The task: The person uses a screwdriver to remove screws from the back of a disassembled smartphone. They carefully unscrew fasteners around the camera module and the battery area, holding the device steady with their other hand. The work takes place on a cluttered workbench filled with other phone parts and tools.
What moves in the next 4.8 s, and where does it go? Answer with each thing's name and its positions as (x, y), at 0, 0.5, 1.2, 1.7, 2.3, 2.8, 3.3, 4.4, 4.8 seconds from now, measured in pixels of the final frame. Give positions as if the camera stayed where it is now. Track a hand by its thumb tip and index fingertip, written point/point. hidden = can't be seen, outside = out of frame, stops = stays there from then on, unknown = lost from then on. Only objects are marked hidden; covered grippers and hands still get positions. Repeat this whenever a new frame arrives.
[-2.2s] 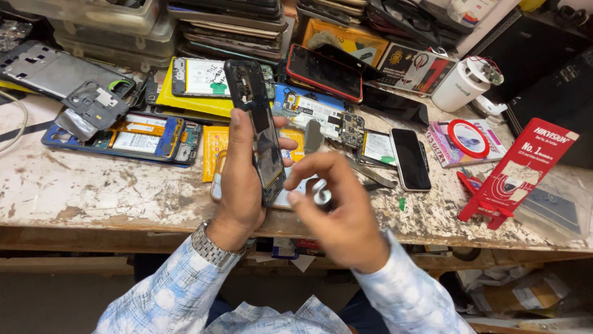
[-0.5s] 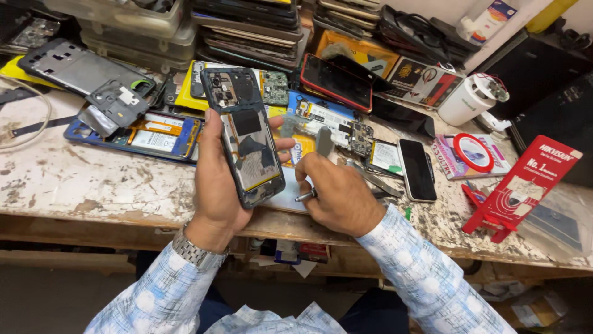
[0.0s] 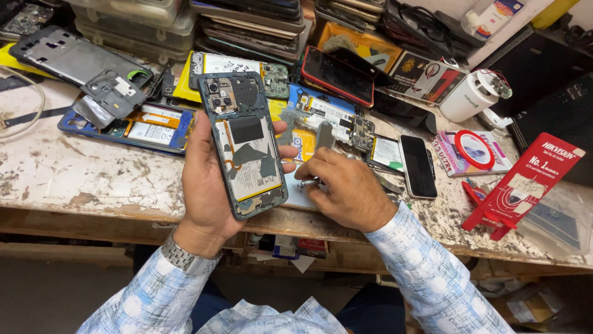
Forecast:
opened smartphone with exposed battery: (243, 144) (245, 148) (256, 146) (264, 148) (242, 134) (247, 134) (258, 135) stops
silver precision screwdriver: (310, 183) (347, 166) (301, 197) (301, 208) (318, 196) (305, 198) (292, 207) (298, 202) (293, 214)
left hand: (196, 115)/(262, 107) (192, 119)/(268, 110) (214, 124)/(279, 119) (231, 126)/(285, 124) (194, 113)/(267, 107) (209, 118)/(272, 108) (221, 117)/(275, 108) stops
right hand: (310, 189)/(304, 176) (335, 167)/(330, 158) (295, 198)/(303, 169) (303, 198)/(303, 183) (301, 185)/(315, 172) (296, 192)/(303, 175) (298, 196)/(295, 185) (296, 194)/(297, 179) (293, 202)/(294, 190)

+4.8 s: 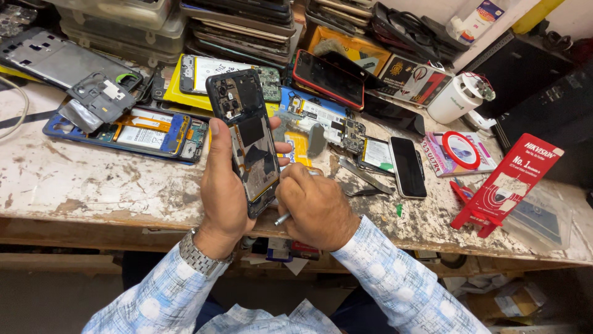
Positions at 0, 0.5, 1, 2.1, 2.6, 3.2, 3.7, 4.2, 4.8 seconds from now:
opened smartphone with exposed battery: (246, 141) (229, 136) (229, 139) (239, 144) (241, 144) (245, 141) (254, 146) (257, 146) (259, 147)
silver precision screwdriver: (284, 218) (302, 197) (326, 201) (317, 216) (337, 199) (362, 190) (364, 181) (355, 194) hidden
left hand: (211, 124)/(263, 115) (182, 116)/(252, 106) (173, 118)/(255, 106) (187, 121)/(263, 108) (188, 118)/(267, 112) (181, 114)/(268, 103) (202, 110)/(277, 104) (206, 111)/(282, 106) (207, 110)/(288, 111)
right hand: (284, 205)/(285, 194) (302, 192)/(302, 181) (303, 187)/(302, 172) (286, 206)/(283, 198) (312, 190)/(314, 185) (377, 167)/(346, 178) (383, 165)/(354, 175) (341, 181)/(338, 179) (329, 198)/(327, 184)

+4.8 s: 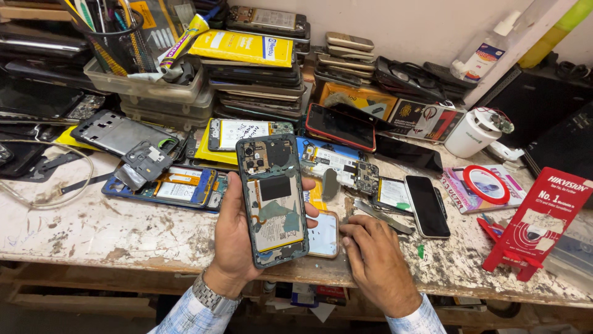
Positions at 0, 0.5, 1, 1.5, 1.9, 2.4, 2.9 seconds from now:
opened smartphone with exposed battery: (272, 200) (276, 202) (278, 204) (259, 205) (268, 220) (292, 253) (294, 286)
black tweezers: hidden hidden hidden hidden (384, 238) (400, 215) (383, 253)
left hand: (230, 173)/(296, 168) (233, 175)/(299, 172) (238, 175)/(302, 173) (226, 175)/(278, 171) (229, 190)/(288, 183) (263, 213)/(316, 215) (271, 245)/(322, 252)
right hand: (346, 242)/(343, 228) (344, 241)/(343, 228) (344, 241)/(343, 228) (365, 242)/(366, 228) (387, 243)/(390, 232) (393, 220)/(401, 216) (354, 234)/(358, 218)

